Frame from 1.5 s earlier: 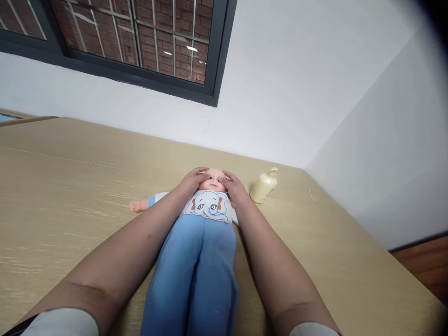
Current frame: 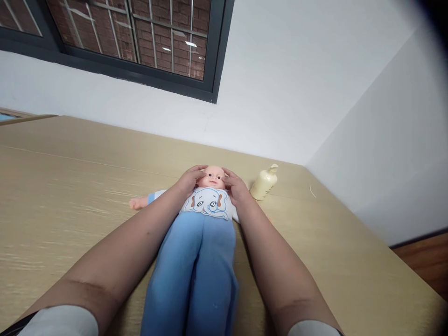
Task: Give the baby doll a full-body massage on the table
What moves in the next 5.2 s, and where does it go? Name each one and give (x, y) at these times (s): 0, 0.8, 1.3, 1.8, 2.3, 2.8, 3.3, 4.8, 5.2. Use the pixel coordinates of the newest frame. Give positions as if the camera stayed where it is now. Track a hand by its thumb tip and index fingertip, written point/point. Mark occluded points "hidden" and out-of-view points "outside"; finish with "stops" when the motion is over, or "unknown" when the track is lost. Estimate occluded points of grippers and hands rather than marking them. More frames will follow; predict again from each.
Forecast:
baby doll in blue pants and elephant shirt: (201, 235) (201, 235) (201, 236) (200, 237) (193, 236) (191, 238) (192, 238) (195, 237) (196, 237)

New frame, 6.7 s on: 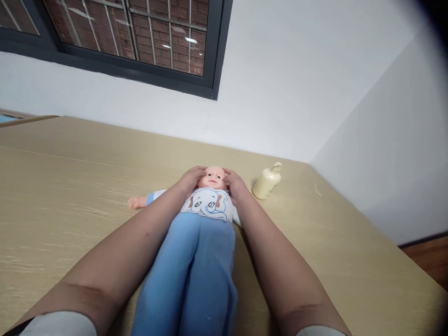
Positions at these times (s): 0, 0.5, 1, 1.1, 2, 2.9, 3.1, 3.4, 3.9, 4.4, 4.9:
right hand: (222, 179)/(221, 170) (220, 176)/(221, 170) (219, 172)/(220, 168) (219, 174)/(220, 169) (216, 176)/(219, 168) (215, 182)/(218, 168) (220, 178)/(218, 168) (215, 179)/(222, 166) (213, 183)/(224, 166) (219, 177)/(222, 168) (214, 183)/(224, 167)

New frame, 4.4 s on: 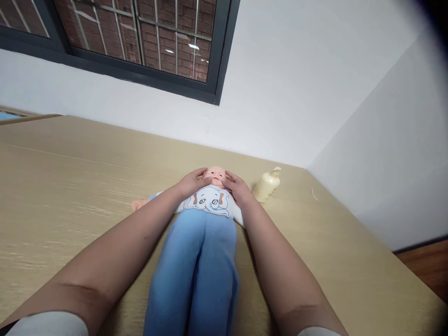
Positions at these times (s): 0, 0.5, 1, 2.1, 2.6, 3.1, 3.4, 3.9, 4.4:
left hand: (215, 178)/(213, 171) (216, 183)/(214, 172) (214, 177)/(210, 169) (216, 183)/(208, 168) (214, 182)/(211, 170) (214, 187)/(210, 168) (214, 184)/(213, 170) (211, 183)/(214, 172) (212, 187)/(208, 168)
right hand: (221, 180)/(223, 171) (215, 185)/(225, 170) (219, 180)/(224, 170) (217, 184)/(225, 169) (219, 185)/(225, 169) (215, 187)/(225, 169) (215, 186)/(225, 169) (220, 183)/(226, 172) (215, 188)/(224, 171)

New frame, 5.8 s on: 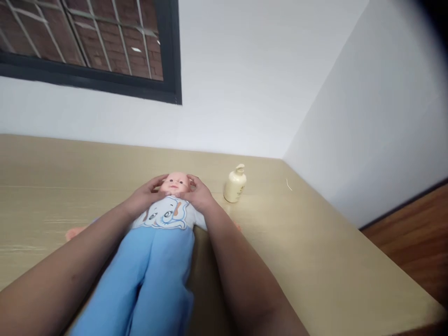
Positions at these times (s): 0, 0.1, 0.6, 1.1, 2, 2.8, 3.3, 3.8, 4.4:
baby doll in blue pants and elephant shirt: (152, 248) (157, 245) (159, 242) (165, 241) (166, 244) (168, 246) (168, 245) (168, 244) (165, 243)

